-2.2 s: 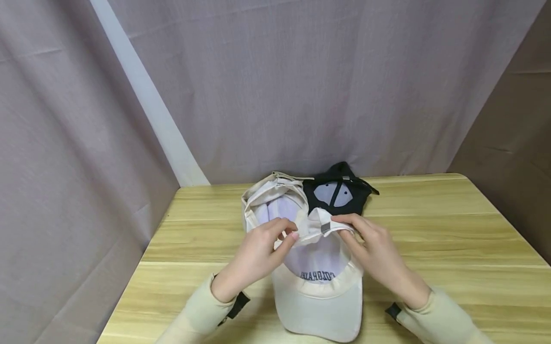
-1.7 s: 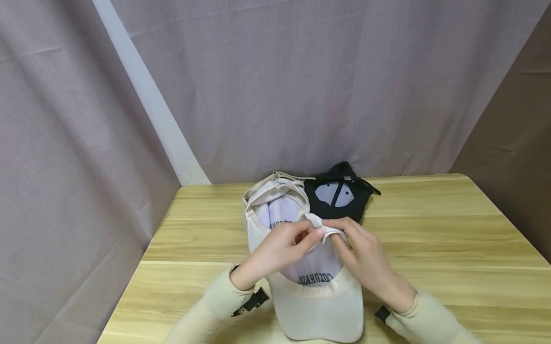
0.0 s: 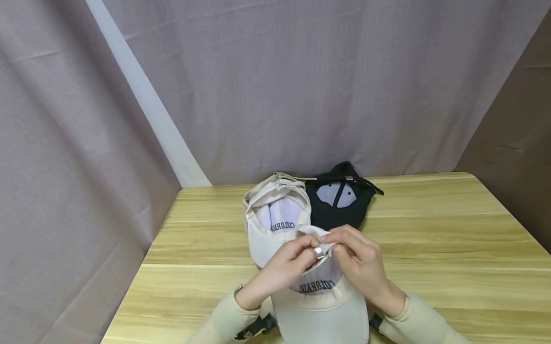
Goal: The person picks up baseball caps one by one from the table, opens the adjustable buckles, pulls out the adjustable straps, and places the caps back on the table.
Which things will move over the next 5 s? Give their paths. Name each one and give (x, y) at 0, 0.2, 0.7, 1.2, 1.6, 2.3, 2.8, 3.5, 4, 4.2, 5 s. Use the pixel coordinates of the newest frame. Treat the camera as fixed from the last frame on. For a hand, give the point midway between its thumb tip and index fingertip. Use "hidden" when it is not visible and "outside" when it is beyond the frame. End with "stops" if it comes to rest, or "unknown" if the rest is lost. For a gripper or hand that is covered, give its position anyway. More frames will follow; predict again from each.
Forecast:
white Colorado baseball cap: (319, 287) (320, 285) (318, 284) (314, 288) (317, 299) (318, 308) (316, 312) (311, 307) (313, 305) (313, 305) (315, 310)
left hand: (326, 253) (328, 259) (304, 253) (303, 246) (309, 253) (311, 264) (317, 266) (307, 258) (307, 257) (307, 259) (309, 267)
right hand: (338, 240) (344, 238) (345, 238) (338, 242) (327, 251) (324, 264) (316, 263) (313, 256) (317, 253) (318, 254) (324, 263)

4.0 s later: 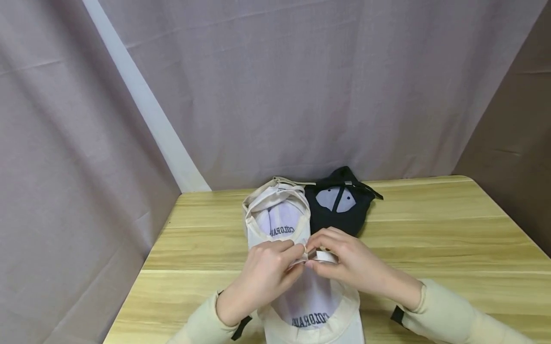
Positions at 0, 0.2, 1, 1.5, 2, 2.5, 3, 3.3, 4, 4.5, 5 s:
white Colorado baseball cap: (312, 310) (312, 309) (313, 314) (314, 315) (313, 311) (315, 314) (319, 315) (321, 338) (317, 338) (319, 314) (320, 311)
left hand: (306, 261) (306, 263) (308, 271) (309, 276) (314, 269) (314, 267) (292, 270) (295, 295) (291, 289) (287, 256) (305, 246)
right hand: (316, 257) (317, 258) (323, 267) (325, 271) (317, 265) (317, 261) (340, 269) (345, 290) (338, 281) (338, 250) (333, 246)

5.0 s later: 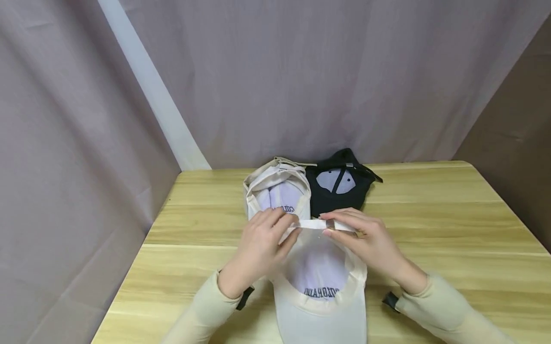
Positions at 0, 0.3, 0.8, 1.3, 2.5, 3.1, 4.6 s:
white Colorado baseball cap: (319, 287) (319, 288) (319, 289) (317, 291) (314, 293) (316, 298) (330, 291)
left hand: (306, 226) (323, 227) (310, 228) (302, 230) (301, 232) (309, 236) (275, 210)
right hand: (334, 226) (331, 228) (330, 230) (328, 232) (327, 229) (336, 234) (358, 227)

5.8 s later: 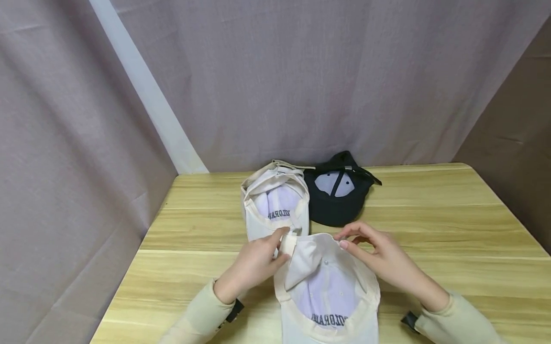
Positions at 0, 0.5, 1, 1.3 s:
white Colorado baseball cap: (329, 303) (333, 303) (334, 304) (337, 292)
left hand: (299, 241) (304, 251) (303, 263) (305, 248)
right hand: (350, 239) (361, 240) (370, 259) (378, 245)

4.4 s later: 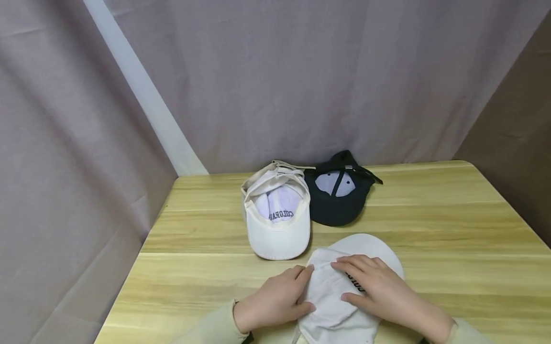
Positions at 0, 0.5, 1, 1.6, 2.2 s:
white Colorado baseball cap: (348, 287) (391, 269) (456, 241) (467, 239) (463, 239)
left hand: (323, 282) (362, 246) unknown
right hand: (346, 277) (388, 250) (449, 223) (462, 219) (435, 187)

